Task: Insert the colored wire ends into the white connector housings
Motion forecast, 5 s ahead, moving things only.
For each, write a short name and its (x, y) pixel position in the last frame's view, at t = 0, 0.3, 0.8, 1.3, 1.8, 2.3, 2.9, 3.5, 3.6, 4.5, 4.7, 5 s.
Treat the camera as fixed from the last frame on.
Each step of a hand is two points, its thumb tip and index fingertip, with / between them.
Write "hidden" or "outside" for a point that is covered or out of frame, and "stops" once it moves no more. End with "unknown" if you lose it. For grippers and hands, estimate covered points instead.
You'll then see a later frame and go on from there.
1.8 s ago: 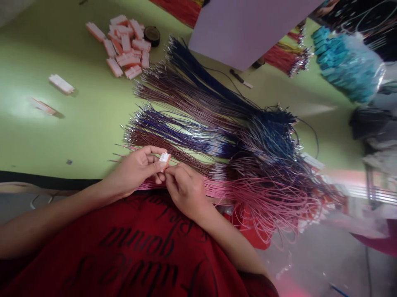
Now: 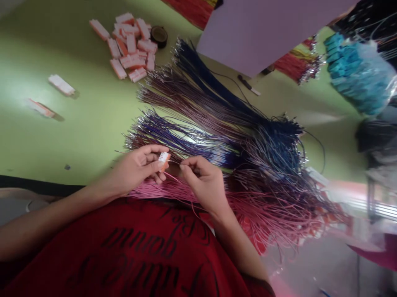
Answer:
white and orange connector housing: (164, 159) (164, 159) (165, 159) (166, 165) (166, 164) (164, 157) (165, 151) (166, 153) (166, 154) (167, 156) (168, 158) (172, 153)
pink wire: (191, 196) (189, 192) (189, 193) (186, 197) (188, 198) (185, 187) (188, 185) (190, 186) (190, 187) (189, 187) (190, 190) (193, 186)
purple wire: hidden hidden hidden hidden hidden (191, 141) (175, 154) (175, 151) (175, 151) (175, 152) (176, 153) (180, 149)
left hand: (172, 164)/(167, 153) (172, 161)/(166, 151) (173, 161)/(167, 152) (175, 170)/(170, 157) (173, 170)/(170, 157) (172, 160)/(167, 151) (174, 153)/(169, 145) (173, 154)/(171, 147) (174, 154)/(170, 146) (175, 159)/(171, 150) (176, 160)/(173, 151) (181, 157)/(175, 146)
right hand: (177, 166)/(173, 171) (182, 160)/(175, 163) (181, 158)/(175, 161) (174, 160)/(170, 166) (176, 163)/(172, 168) (200, 143)/(194, 147) (182, 157)/(178, 161) (181, 152)/(175, 160) (181, 152)/(176, 160) (179, 153)/(175, 161) (179, 154)/(175, 162) (184, 151)/(182, 157)

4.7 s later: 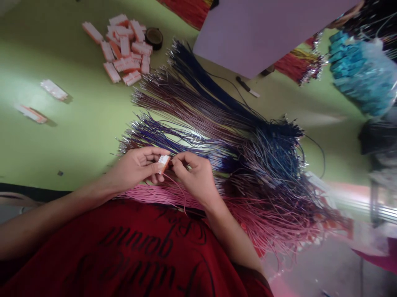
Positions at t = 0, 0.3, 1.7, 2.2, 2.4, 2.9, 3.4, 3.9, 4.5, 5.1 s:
white and orange connector housing: (163, 163) (167, 159) (167, 159) (164, 150) (165, 149) (164, 149) (163, 147) (165, 149) stops
pink wire: (184, 196) (187, 193) (187, 194) (192, 185) (191, 182) (191, 183) (188, 181) (189, 186) (188, 186) (185, 190)
gray-brown wire: hidden hidden hidden (194, 130) (192, 129) (196, 141) (178, 151) (176, 152) (176, 152) (172, 150)
left hand: (171, 165)/(169, 156) (175, 163)/(170, 151) (176, 163)/(172, 151) (175, 150)/(167, 143) (175, 150)/(168, 142) (176, 150)/(168, 142) (175, 147)/(167, 140) (171, 149)/(168, 142) (174, 149)/(170, 141) (174, 152)/(170, 143)
right hand: (174, 159)/(170, 167) (179, 157)/(177, 163) (175, 154)/(174, 161) (198, 134)/(194, 138) (197, 132)/(192, 135) (196, 141)/(191, 146) (185, 152)/(182, 156) (182, 153)/(174, 159) (182, 151)/(176, 162) (175, 152)/(169, 158)

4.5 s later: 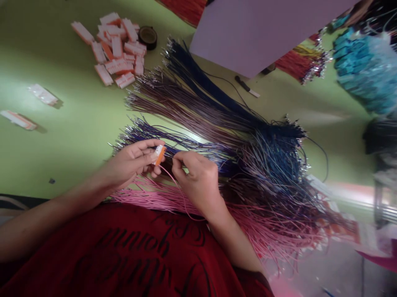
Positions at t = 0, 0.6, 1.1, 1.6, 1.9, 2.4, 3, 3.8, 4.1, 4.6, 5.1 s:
pink wire: (183, 194) (180, 198) (179, 199) (183, 190) (180, 183) (183, 186) (181, 186) (182, 189) (182, 189) (184, 192) (182, 197)
dark blue wire: hidden hidden hidden hidden (211, 100) (216, 101) (211, 100) (176, 143) (170, 154) stops
right hand: (177, 157)/(171, 168) (170, 157)/(164, 163) (167, 157)/(165, 162) (203, 112)/(195, 120) (215, 106)/(208, 105) (219, 106)/(212, 104) (218, 104)/(214, 100) (191, 141)/(186, 144) (173, 157)/(168, 156) (179, 156)/(172, 159) (176, 153)/(171, 161)

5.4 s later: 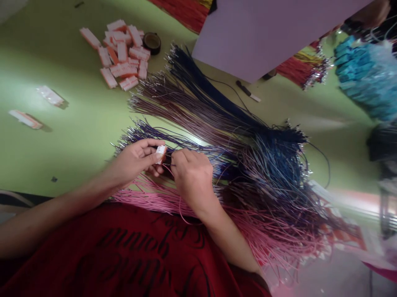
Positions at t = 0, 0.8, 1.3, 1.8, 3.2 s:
right hand: (177, 156)/(172, 164) (173, 154)/(167, 159) (172, 157)/(166, 162) (176, 161)/(170, 155) (171, 157)/(168, 164)

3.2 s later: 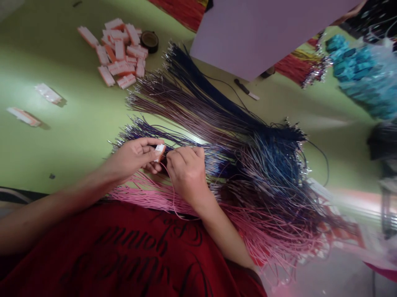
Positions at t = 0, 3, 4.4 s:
pink wire: hidden (191, 221) (158, 190)
right hand: (168, 154)/(165, 161) (198, 221)/(193, 227) (165, 189)/(157, 196)

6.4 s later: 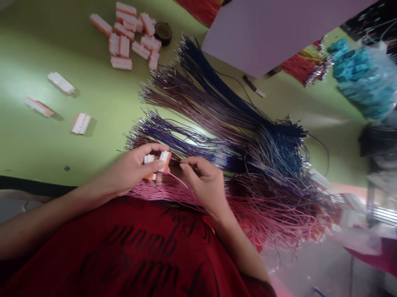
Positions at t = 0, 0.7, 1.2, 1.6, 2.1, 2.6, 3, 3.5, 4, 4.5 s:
white and orange connector housing: (164, 161) (167, 162) (166, 166) (167, 166) (163, 161) (165, 164) (174, 162) (170, 154) stops
white and orange connector housing: (150, 166) (151, 166) (152, 168) (151, 169) (149, 164) (151, 167) (159, 162) (156, 158) stops
pink wire: (185, 185) (183, 186) (182, 191) (183, 194) (181, 188) (182, 191) (187, 194) (187, 184) (185, 181) (182, 180)
purple wire: hidden hidden hidden hidden (190, 147) (209, 150) (179, 168) (182, 155) (183, 157) (179, 153)
left hand: (171, 164)/(168, 152) (174, 163)/(170, 154) (172, 167)/(169, 156) (174, 168)/(170, 158) (172, 160)/(169, 154) (172, 162)/(169, 151) (181, 169)/(179, 155) (178, 153)/(173, 147) (180, 155)/(173, 147) (177, 154)/(173, 148)
right hand: (183, 163)/(178, 167) (186, 159)/(180, 165) (178, 159)/(173, 167) (180, 161)/(175, 169) (197, 149)/(191, 154) (215, 153)/(210, 153) (191, 164)/(187, 170) (188, 156)/(183, 159) (192, 158)/(185, 165) (187, 154)/(180, 164)

